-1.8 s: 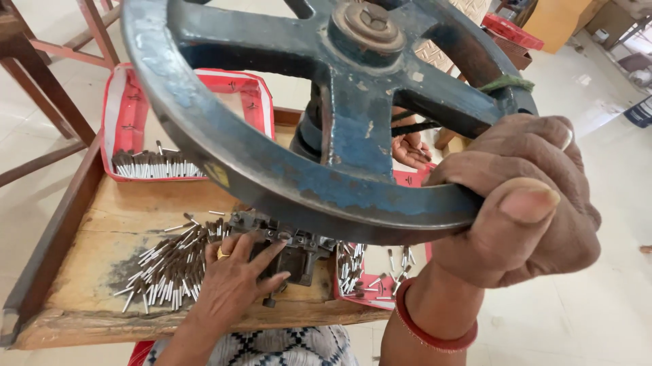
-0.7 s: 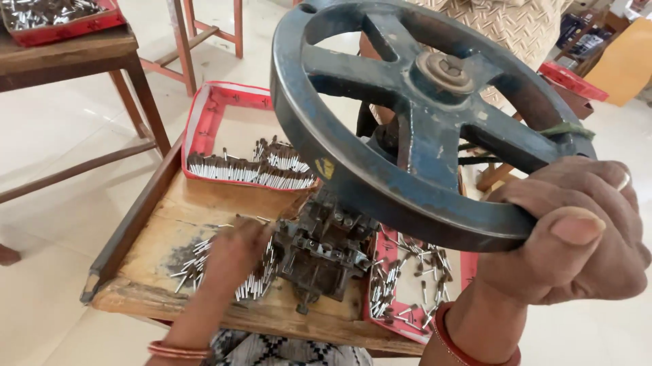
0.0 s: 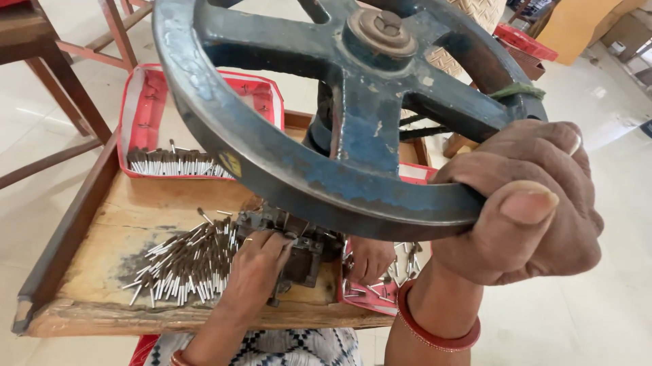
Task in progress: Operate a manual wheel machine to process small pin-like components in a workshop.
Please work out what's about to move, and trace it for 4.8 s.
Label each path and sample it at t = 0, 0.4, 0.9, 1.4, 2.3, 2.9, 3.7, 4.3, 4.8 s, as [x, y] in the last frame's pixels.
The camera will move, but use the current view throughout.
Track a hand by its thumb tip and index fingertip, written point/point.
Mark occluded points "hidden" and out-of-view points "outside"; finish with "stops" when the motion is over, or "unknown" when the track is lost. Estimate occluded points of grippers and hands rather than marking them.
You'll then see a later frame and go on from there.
blue spoked metal flywheel: [375, 58] [372, 60] [357, 51] [371, 82] [374, 62] [377, 63] [380, 61] [376, 71] [376, 59]
left hand: [288, 246]/[283, 241] [293, 279]/[285, 239] [295, 261]/[292, 234] [328, 298]/[336, 284] [290, 248]/[283, 246] [296, 283]/[288, 242] [300, 273]/[313, 250] [139, 262]/[132, 263] [289, 249]/[286, 241]
right hand: [535, 185]/[456, 173] [516, 185]/[452, 172] [179, 99]/[273, 147] [516, 186]/[464, 184] [537, 193]/[451, 187] [534, 190]/[450, 176] [539, 196]/[476, 183] [510, 193]/[457, 182] [522, 191]/[465, 179]

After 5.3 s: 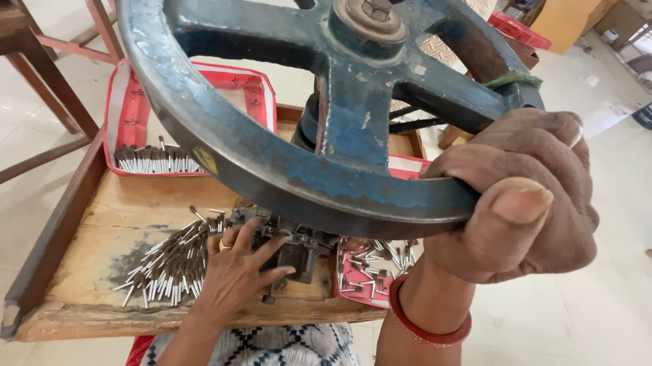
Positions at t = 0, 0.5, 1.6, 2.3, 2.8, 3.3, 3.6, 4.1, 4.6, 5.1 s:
blue spoked metal flywheel: [365, 45] [347, 51] [369, 46] [363, 43] [368, 45] [387, 44] [344, 48] [351, 50] [349, 54] [383, 49]
small silver pin with dark tip: hidden hidden hidden [268, 239] [286, 232] hidden hidden hidden hidden hidden
left hand: [290, 273]/[283, 236] [287, 262]/[286, 239] [122, 249]/[121, 247] [262, 252]/[259, 244] [293, 271]/[281, 233] [284, 261]/[283, 239] [278, 262]/[286, 245] [112, 279]/[101, 275] [263, 260]/[259, 251] [294, 253]/[277, 233]
right hand: [526, 180]/[446, 168] [178, 87]/[258, 161] [481, 161]/[450, 172] [524, 166]/[462, 168] [523, 172]/[460, 153] [159, 49]/[254, 161] [497, 177]/[440, 172] [526, 195]/[450, 175] [507, 184]/[434, 164] [518, 179]/[450, 155]

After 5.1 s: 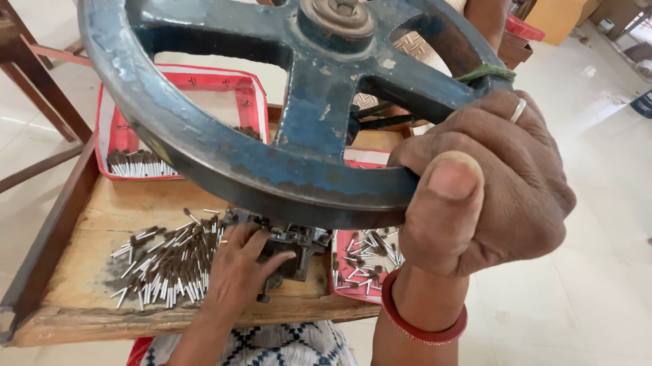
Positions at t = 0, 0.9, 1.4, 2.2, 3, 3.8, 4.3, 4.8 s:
blue spoked metal flywheel: [333, 41] [298, 41] [304, 54] [331, 59] [324, 50] [314, 57] [330, 69] [309, 51]
small silver pin with dark tip: hidden hidden hidden [134, 276] [281, 233] [285, 241] hidden hidden
left hand: [287, 252]/[270, 232] [274, 255]/[275, 233] [195, 256]/[187, 257] [144, 273]/[137, 269] [283, 271]/[277, 236] [280, 254]/[284, 242] [273, 275]/[271, 257] [223, 286]/[209, 263]
right hand: [455, 154]/[413, 141] [400, 157]/[376, 165] [449, 142]/[408, 143] [432, 142]/[397, 141] [443, 151]/[402, 142] [422, 140]/[392, 145] [430, 125]/[398, 131] [474, 167]/[418, 154]

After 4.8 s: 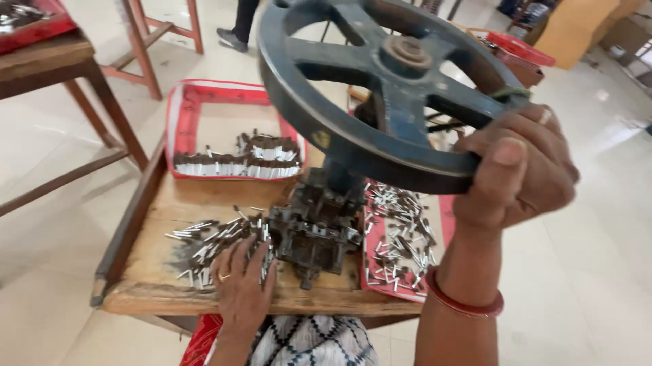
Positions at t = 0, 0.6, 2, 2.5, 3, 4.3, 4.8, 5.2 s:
blue spoked metal flywheel: [401, 69] [398, 73] [430, 59] [421, 59] [425, 66] [412, 60] [406, 66] [388, 71]
left hand: [272, 264]/[263, 243] [216, 262]/[217, 247] [187, 237]/[183, 231] [314, 235]/[317, 225] [329, 259]/[319, 226] [325, 259]/[318, 228] [323, 246]/[321, 233] [343, 264]/[354, 246]
right hand: [514, 140]/[466, 143] [519, 162]/[471, 169] [461, 129]/[434, 153] [447, 130]/[427, 145] [467, 135]/[435, 159] [467, 126]/[446, 141] [355, 113]/[381, 153] [493, 149]/[458, 151]

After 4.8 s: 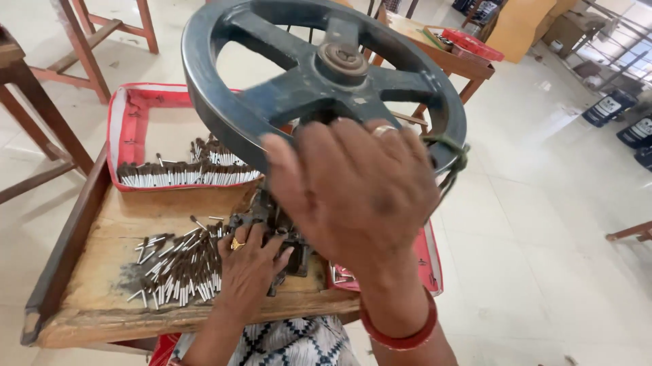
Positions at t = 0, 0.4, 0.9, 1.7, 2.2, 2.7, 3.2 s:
blue spoked metal flywheel: [337, 76] [327, 79] [342, 78] [347, 78] [348, 75] [309, 81] [316, 89]
small silver pin with dark tip: hidden hidden hidden hidden [288, 231] [277, 241] hidden
left hand: [287, 254]/[285, 240] [309, 272]/[318, 252] [134, 264]/[130, 264] [288, 254]/[276, 230] [289, 264]/[285, 236] [277, 252]/[276, 237] [180, 251]/[170, 259]
right hand: [286, 129]/[322, 169] [433, 161]/[405, 158] [423, 166]/[390, 159] [425, 154]/[396, 151] [429, 151]/[399, 155] [381, 149]/[367, 162] [383, 176]/[391, 169]

